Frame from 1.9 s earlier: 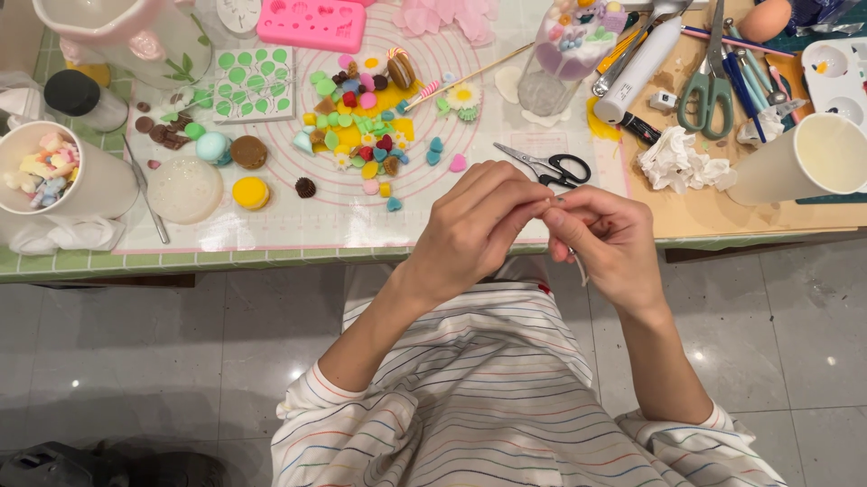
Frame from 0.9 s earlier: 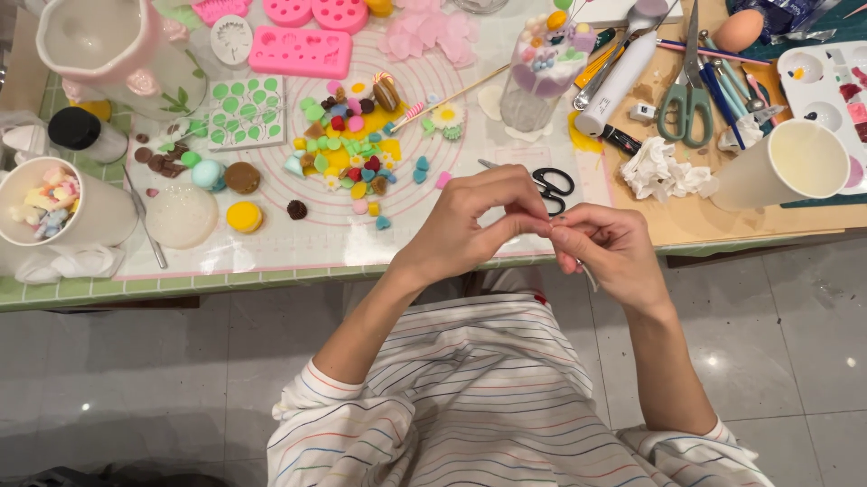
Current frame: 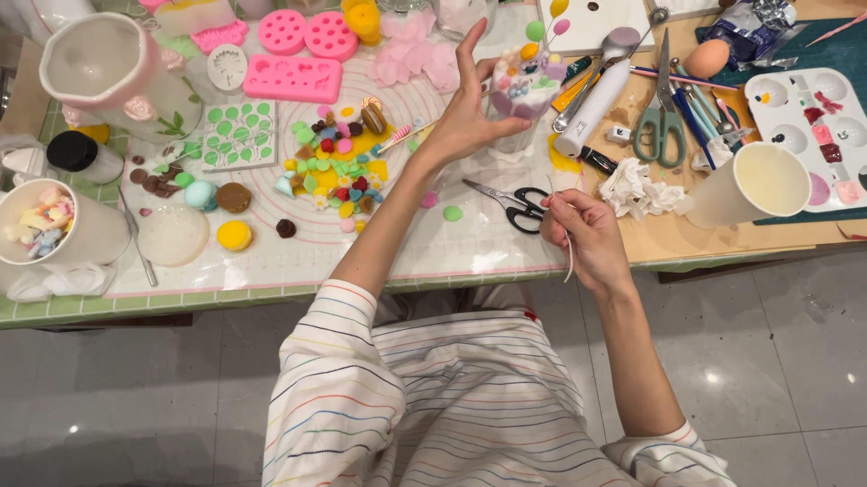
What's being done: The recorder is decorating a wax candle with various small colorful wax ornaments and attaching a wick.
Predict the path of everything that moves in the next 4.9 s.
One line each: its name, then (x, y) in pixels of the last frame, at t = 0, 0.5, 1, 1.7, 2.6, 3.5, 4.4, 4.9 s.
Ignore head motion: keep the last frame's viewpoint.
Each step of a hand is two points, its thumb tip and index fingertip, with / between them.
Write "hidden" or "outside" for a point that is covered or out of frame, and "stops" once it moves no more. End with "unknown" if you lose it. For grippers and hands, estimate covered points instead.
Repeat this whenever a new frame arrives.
purple cake-shaped candle with balloon ornaments: (524, 84) (524, 84) (524, 84) (524, 84) (528, 98) (580, 135) (594, 145) (593, 148)
white wick string: (569, 246) (570, 246) (571, 248) (574, 248) (563, 236) (656, 173) (673, 184) (673, 186)
left hand: (529, 126)/(482, 22) (539, 128)/(481, 28) (548, 113)/(502, 43) (542, 115)/(506, 42) (534, 133)/(484, 39) (587, 183)/(553, 93) (610, 207)/(561, 101) (612, 210)/(560, 106)
right hand: (557, 199)/(543, 208) (560, 201)/(547, 208) (563, 203)/(551, 210) (567, 203)/(553, 209) (562, 183)/(548, 185) (616, 162)/(642, 167) (623, 169)/(662, 180) (629, 168)/(664, 179)

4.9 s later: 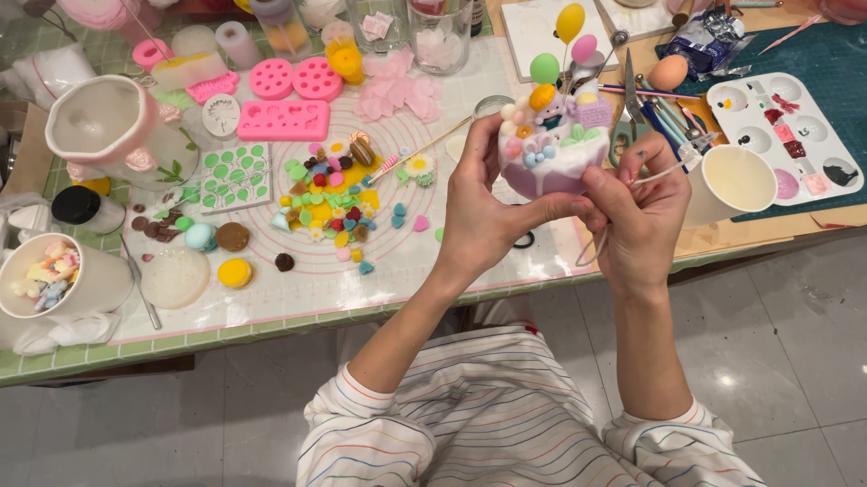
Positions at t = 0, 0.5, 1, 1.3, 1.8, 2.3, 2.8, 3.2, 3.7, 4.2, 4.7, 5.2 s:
purple cake-shaped candle with balloon ornaments: (551, 149) (553, 151) (550, 153) (549, 154) (547, 147) (543, 143) (539, 146) (536, 149) (500, 125) (485, 87) (492, 82) (511, 87)
white wick string: (638, 183) (631, 192) (639, 183) (637, 186) (633, 176) (618, 174) (615, 175) (616, 173) (564, 168) (524, 156) (524, 140) (523, 137)
left hand: (583, 208)/(528, 118) (582, 213)/(525, 121) (582, 214)/(523, 126) (581, 215)/(524, 125) (574, 206)/(517, 121) (570, 198)/(518, 121) (567, 202)/(510, 120) (564, 200)/(513, 124) (512, 157)/(495, 109) (504, 128)/(477, 58) (454, 96)/(510, 82) (487, 110)/(531, 99)
right hand: (596, 170)/(629, 178) (585, 185)/(628, 182) (587, 179)/(628, 182) (583, 183)/(625, 186) (583, 170)/(619, 178) (577, 167)/(611, 173) (566, 174)/(603, 174) (569, 173)/(602, 176) (584, 166)/(561, 173) (531, 163)/(517, 161) (529, 146)/(529, 151) (530, 141)/(533, 154)

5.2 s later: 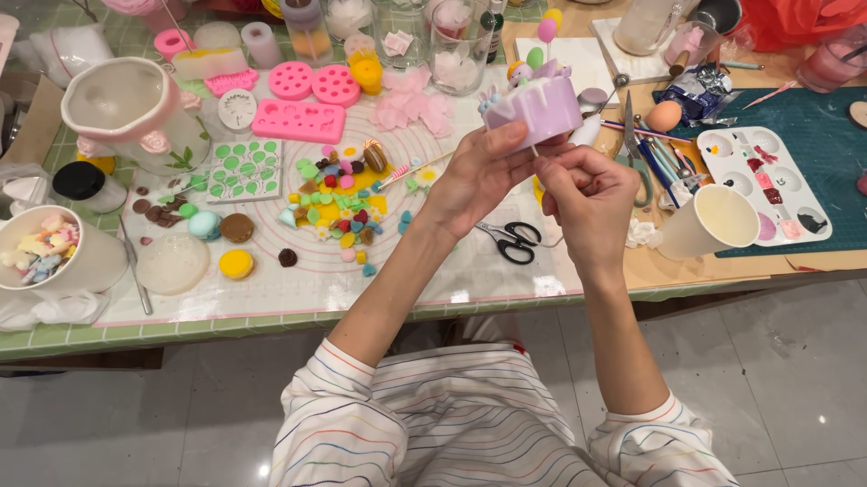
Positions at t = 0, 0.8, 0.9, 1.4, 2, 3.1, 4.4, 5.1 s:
purple cake-shaped candle with balloon ornaments: (532, 108) (533, 113) (534, 113) (536, 115) (537, 113) (538, 120) (568, 187) (566, 186)
white wick string: (536, 156) (549, 238) (549, 239) (551, 241) (542, 233) (556, 268) (543, 285) (537, 272)
left hand: (509, 126)/(548, 122) (516, 133)/(545, 120) (517, 133)/(545, 120) (518, 134)/(546, 122) (520, 136)/(550, 122) (523, 147)/(540, 122) (567, 247)/(556, 139) (567, 243)/(554, 141)
right hand: (543, 160)/(545, 172) (552, 159)/(538, 172) (552, 158)/(537, 172) (547, 162)/(539, 160) (547, 158)/(537, 161) (550, 155)/(527, 157) (560, 226)/(552, 208) (563, 231)/(550, 201)

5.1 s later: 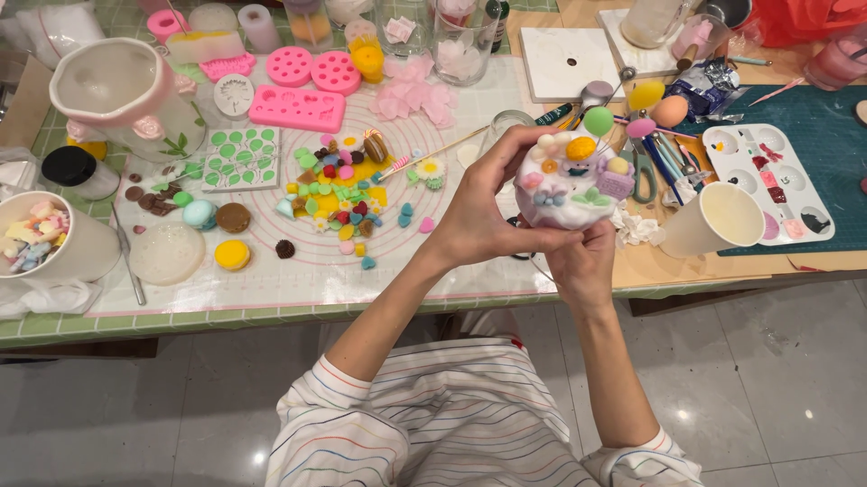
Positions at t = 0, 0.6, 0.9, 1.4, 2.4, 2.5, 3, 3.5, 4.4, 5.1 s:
purple cake-shaped candle with balloon ornaments: (570, 181) (562, 176) (553, 161) (557, 167) (574, 186) (572, 186) (556, 174) (561, 166) (561, 169) (567, 175)
white wick string: (538, 268) (541, 252) (535, 235) (542, 240) hidden hidden (536, 244) (550, 249) stops
left hand: (570, 239)/(559, 135) (567, 229)/(554, 137) (556, 208)/(546, 135) (563, 216)/(545, 135) (573, 246)/(561, 138) (575, 246)/(560, 138) (560, 223)/(546, 130) (559, 219)/(550, 128) (544, 132)/(554, 88) (552, 142)/(561, 131)
right hand: (565, 227)/(552, 196) (555, 217)/(542, 200) (552, 205)/(539, 202) (551, 204)/(541, 194) (571, 216)/(565, 174) (580, 214)/(571, 171) (618, 174)/(545, 155) (599, 188)/(555, 161) (596, 194)/(568, 167) (600, 193)/(568, 169)

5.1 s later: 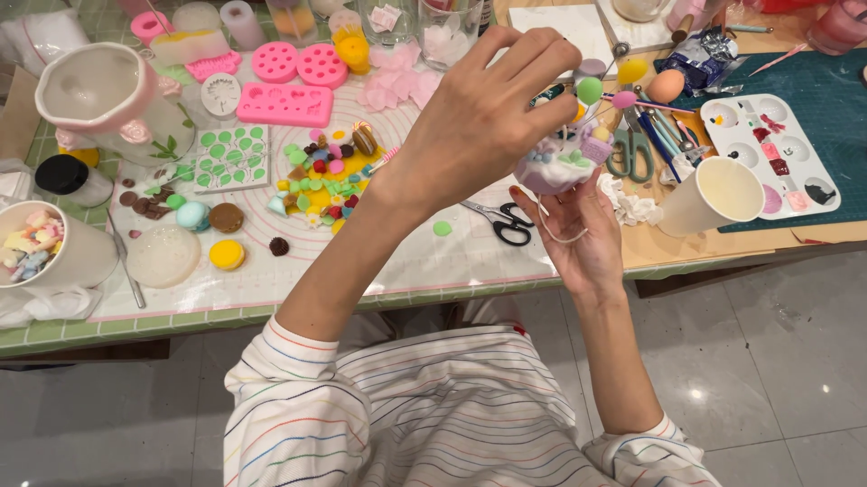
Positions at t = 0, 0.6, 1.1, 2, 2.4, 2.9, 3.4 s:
purple cake-shaped candle with balloon ornaments: (559, 156) (571, 145) (559, 144) (569, 142) (569, 142) (563, 139) (551, 137)
left hand: (540, 122)/(548, 109) (545, 132)/(551, 110) (552, 111)/(547, 97) (563, 117)/(547, 109) (563, 118)/(544, 113) (537, 157)/(516, 52) (522, 142)/(513, 85)

